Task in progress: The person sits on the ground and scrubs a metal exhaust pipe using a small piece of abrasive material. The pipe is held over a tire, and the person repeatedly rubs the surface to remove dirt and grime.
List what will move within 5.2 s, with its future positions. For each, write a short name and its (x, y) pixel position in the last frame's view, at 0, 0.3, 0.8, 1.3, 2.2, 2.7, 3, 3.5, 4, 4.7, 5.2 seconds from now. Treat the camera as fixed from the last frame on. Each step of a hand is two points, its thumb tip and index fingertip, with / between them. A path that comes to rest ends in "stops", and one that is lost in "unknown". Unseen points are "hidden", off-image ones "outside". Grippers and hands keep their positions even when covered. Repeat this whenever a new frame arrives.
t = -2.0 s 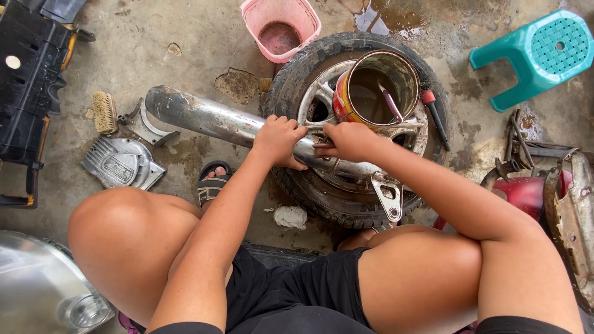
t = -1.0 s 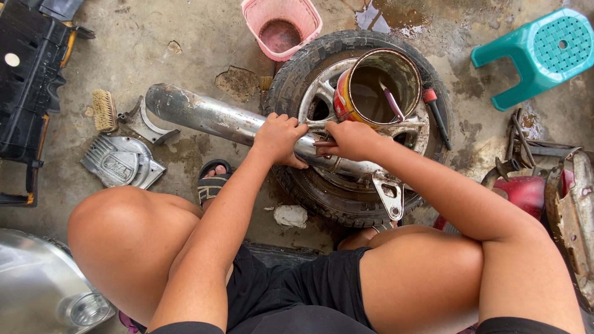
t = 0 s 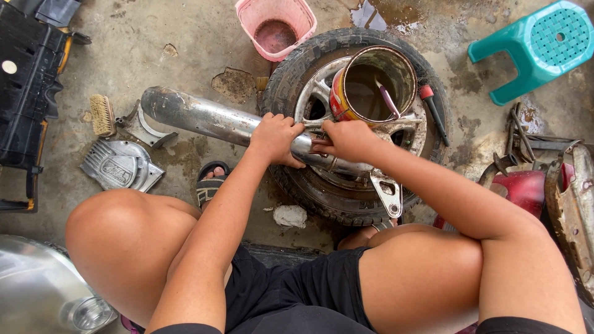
folded brown sandpaper piece: (320, 143) (323, 143) (308, 137) (315, 141) (321, 145) (316, 142) (316, 147) (319, 148) (329, 146) (327, 150) (326, 156)
right hand: (313, 152)/(328, 135) (316, 153)/(327, 134) (306, 138)/(301, 112) (314, 143)/(302, 120) (317, 144)/(303, 123) (313, 141)/(299, 122) (311, 146)/(295, 129) (316, 149)/(299, 130) (320, 152)/(315, 113) (320, 158)/(319, 108) (321, 164)/(319, 109)

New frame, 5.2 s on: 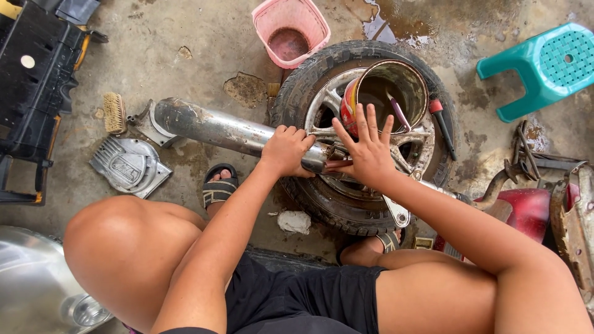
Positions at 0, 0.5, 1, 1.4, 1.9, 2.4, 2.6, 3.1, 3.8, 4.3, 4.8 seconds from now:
folded brown sandpaper piece: (336, 165) (339, 162) (331, 159) (338, 158) (331, 157) (326, 153) (341, 158) (341, 158) (324, 150) (329, 151) (333, 153)
right hand: (330, 172)/(332, 119) (333, 171)/(333, 118) (326, 168)/(325, 117) (333, 166)/(330, 113) (324, 164)/(319, 122) (320, 157)/(315, 119) (334, 163)/(333, 120) (332, 164)/(334, 119) (316, 157)/(311, 118) (320, 157)/(318, 117) (323, 158)/(321, 119)

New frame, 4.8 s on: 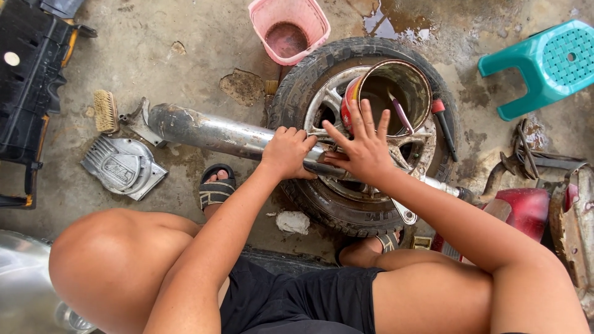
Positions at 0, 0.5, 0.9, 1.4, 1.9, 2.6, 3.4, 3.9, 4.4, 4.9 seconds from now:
folded brown sandpaper piece: (334, 156) (335, 159) (340, 158) (344, 155) (333, 151) (347, 139) (363, 124) (365, 107) (372, 140) (379, 179)
left hand: (313, 178)/(313, 139) (313, 176)/(313, 139) (311, 176)/(312, 139) (315, 177)/(313, 139) (314, 175)/(313, 139) (317, 175)/(312, 135) (323, 170)/(305, 137) (322, 173)/(308, 137) (311, 179)/(317, 136) (302, 179)/(314, 145)
right hand: (324, 161)/(322, 122) (325, 166)/(324, 121) (329, 161)/(329, 124) (332, 158)/(337, 118) (322, 155)/(318, 122) (374, 104)/(377, 107) (368, 127)/(366, 122) (364, 109)/(378, 109) (382, 112)/(368, 114) (381, 182)/(384, 179)

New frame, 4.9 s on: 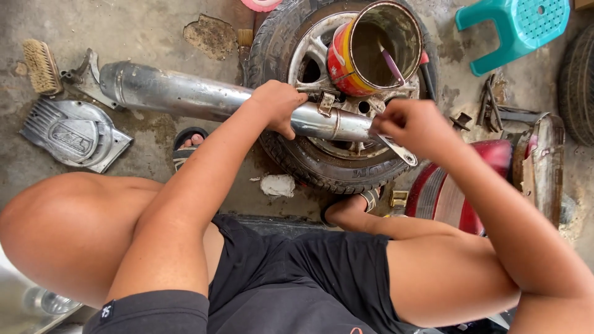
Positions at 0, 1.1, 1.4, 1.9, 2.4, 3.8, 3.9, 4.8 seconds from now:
chrome exhaust pipe: (297, 114) (290, 123) (291, 125) (290, 125) (289, 124) (290, 124) (291, 125) (296, 123)
folded brown sandpaper piece: (377, 130) (322, 108) (325, 113) (328, 115) (329, 116) (325, 113) (329, 114) (318, 106)
left hand: (292, 137)/(302, 100) (288, 148)/(293, 108) (286, 146)/(298, 110) (283, 145)/(296, 109) (282, 143)/(296, 108) (285, 144)/(296, 107) (286, 145)/(297, 108) (316, 131)/(320, 90)
right hand: (380, 133)/(381, 130) (310, 110)/(327, 81) (315, 116)/(329, 87) (316, 118)/(330, 90) (320, 119)/(333, 88) (313, 116)/(326, 91) (319, 118)/(333, 92) (310, 108)/(323, 83)

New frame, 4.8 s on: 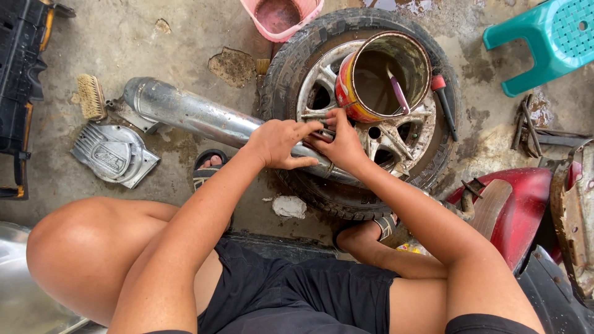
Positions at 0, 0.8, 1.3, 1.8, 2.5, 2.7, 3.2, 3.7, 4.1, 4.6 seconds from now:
left hand: (316, 162)/(322, 122) (316, 133)/(315, 124) (279, 164)/(294, 125) (275, 160)/(288, 129) (273, 156)/(292, 129) (274, 153)/(291, 129) (274, 150)/(291, 128) (278, 158)/(292, 128) (281, 161)/(291, 128) (282, 162)/(290, 128)
right hand: (312, 140)/(325, 115) (321, 146)/(338, 122) (318, 141)/(330, 118) (326, 149)/(334, 126) (323, 145)/(320, 127) (323, 143)/(322, 126) (327, 145)/(327, 118) (316, 142)/(318, 115) (318, 142)/(317, 121) (321, 140)/(319, 123)

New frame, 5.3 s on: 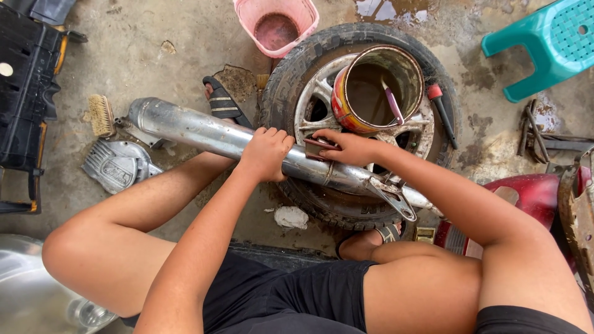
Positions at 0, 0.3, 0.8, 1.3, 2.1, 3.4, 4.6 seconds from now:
folded brown sandpaper piece: (320, 146) (318, 145) (311, 144) (313, 146) (306, 141) (329, 100) (364, 92)
left hand: (282, 174)/(288, 142) (282, 175)/(288, 142) (282, 175)/(289, 141) (282, 173)/(289, 142) (283, 177)/(289, 142) (283, 177)/(288, 144) (294, 187)/(291, 144)
right hand: (321, 156)/(312, 138) (320, 156)/(311, 140) (312, 154)/(309, 139) (318, 150)/(306, 124) (310, 146)/(301, 118) (331, 109)/(323, 103) (377, 93)/(374, 87)

